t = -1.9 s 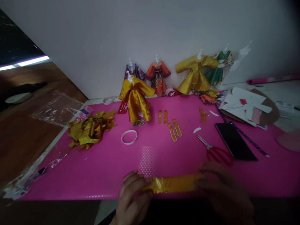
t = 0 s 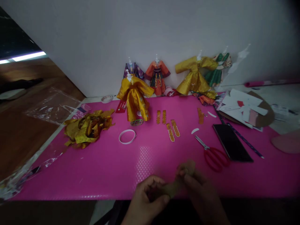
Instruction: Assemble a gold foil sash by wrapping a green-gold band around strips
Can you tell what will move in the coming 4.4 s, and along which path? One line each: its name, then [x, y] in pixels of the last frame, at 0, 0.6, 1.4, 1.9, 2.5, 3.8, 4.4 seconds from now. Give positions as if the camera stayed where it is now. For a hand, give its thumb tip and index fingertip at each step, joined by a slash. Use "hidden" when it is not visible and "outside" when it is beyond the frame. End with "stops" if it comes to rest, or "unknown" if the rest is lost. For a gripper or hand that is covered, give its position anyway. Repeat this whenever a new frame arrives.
green-gold satin band: [174, 186] [169, 192] [166, 165] [167, 159] [165, 157] stops
left hand: [168, 198]/[167, 192] [138, 186]/[145, 193] [149, 162]/[150, 158] [158, 169]/[162, 162] [162, 174]/[164, 163] [173, 140]/[172, 142] [169, 124]/[167, 122]

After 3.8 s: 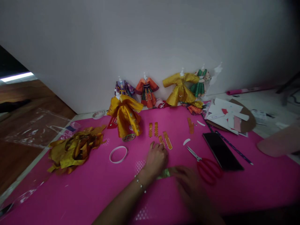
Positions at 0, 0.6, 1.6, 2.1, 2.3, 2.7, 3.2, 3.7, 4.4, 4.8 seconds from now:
long gold fabric strip: [161, 140] [163, 147] [154, 191] [152, 208] [156, 207] [150, 222] [152, 205] [148, 197] [145, 202] [145, 203]
left hand: [166, 155]/[166, 156] [162, 137]/[160, 135] [153, 179]/[152, 178] [155, 197]/[154, 202] [145, 196]/[151, 196] [154, 196]/[152, 200] [152, 182]/[153, 185] [150, 182]/[148, 184] [153, 195]/[159, 187] [153, 194]/[159, 189]
right hand: [181, 181]/[173, 174] [181, 180]/[173, 174] [179, 197]/[174, 193] [165, 202]/[161, 201] [163, 203]/[163, 213] [156, 209]/[157, 215] [160, 215]/[156, 210] [158, 215]/[156, 217] [159, 210]/[157, 214] [172, 186]/[164, 180]

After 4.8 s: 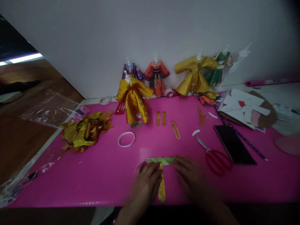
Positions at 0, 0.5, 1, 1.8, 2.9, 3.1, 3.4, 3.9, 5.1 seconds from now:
long gold fabric strip: [162, 184] [160, 177] stops
long gold fabric strip: [176, 130] [176, 130] [176, 130] [175, 129] [174, 189] [181, 201] [176, 193] [171, 176] [168, 166]
left hand: [160, 177]/[165, 173] [159, 173]/[164, 169] [159, 168]/[164, 165] [157, 187]/[164, 183] [177, 193]/[176, 201] [179, 207]/[176, 218] [172, 202]/[174, 207] [163, 191]/[170, 182] [162, 193]/[169, 178]
right hand: [179, 172]/[171, 165] [170, 173]/[162, 161] [175, 159]/[169, 152] [179, 135]/[179, 136] [181, 189]/[178, 194] [178, 187]/[179, 190] [176, 175]/[176, 178] [168, 158]/[167, 162] [177, 189]/[167, 178]

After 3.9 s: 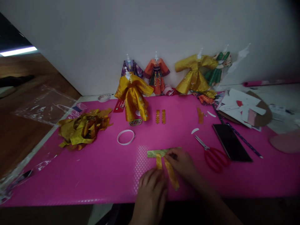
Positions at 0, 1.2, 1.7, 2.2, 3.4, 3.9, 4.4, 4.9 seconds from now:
long gold fabric strip: [159, 164] [159, 164] [166, 162] [168, 168] stops
long gold fabric strip: [171, 173] [168, 163] [171, 166] stops
left hand: [163, 188]/[170, 179] [162, 190]/[169, 175] [167, 190]/[173, 174] [162, 183]/[169, 172] stops
right hand: [168, 156]/[167, 159] [176, 186]/[167, 175] [181, 186]/[170, 174] [180, 185]/[170, 174] stops

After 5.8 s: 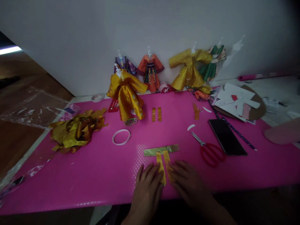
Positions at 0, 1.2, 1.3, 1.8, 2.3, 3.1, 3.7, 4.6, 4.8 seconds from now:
white tape roll: [121, 137] [121, 137] [121, 137] [121, 137] [121, 137] [121, 137] [137, 152] [177, 200] [176, 203]
left hand: [158, 181]/[166, 172] [153, 175]/[159, 163] [156, 178]/[163, 165] [160, 182]/[166, 170] [160, 182]/[167, 170] [126, 156]/[130, 152] [132, 159]/[133, 164] [173, 217]/[167, 217] [151, 181]/[147, 185]
right hand: [176, 181]/[167, 172] [183, 177]/[173, 168] [181, 179]/[171, 171] [178, 181]/[168, 175] [177, 182]/[168, 175] [177, 181]/[170, 175] [178, 182]/[170, 175] [184, 195]/[177, 184] [187, 198]/[183, 194]

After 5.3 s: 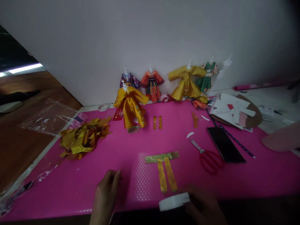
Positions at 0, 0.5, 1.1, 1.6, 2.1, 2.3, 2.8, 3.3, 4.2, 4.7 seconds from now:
white tape roll: [174, 201] [173, 204] [173, 203] [174, 202] [171, 198] [166, 192] [161, 185] [161, 186] [153, 188] [159, 190]
red-handled scissors: [207, 156] [207, 156] [207, 156] [206, 156] [210, 159] [214, 164] [213, 168] [213, 171] [201, 195] hidden
left hand: [122, 171]/[120, 181] [148, 190]/[152, 191] unknown
right hand: [184, 199]/[179, 196] [182, 200]/[177, 196] [200, 181]/[194, 167] [204, 158]/[206, 154] [210, 162]/[211, 158] [213, 168]/[214, 162] [215, 173]/[213, 164] [213, 177]/[210, 167] [212, 208]/[194, 197] unknown

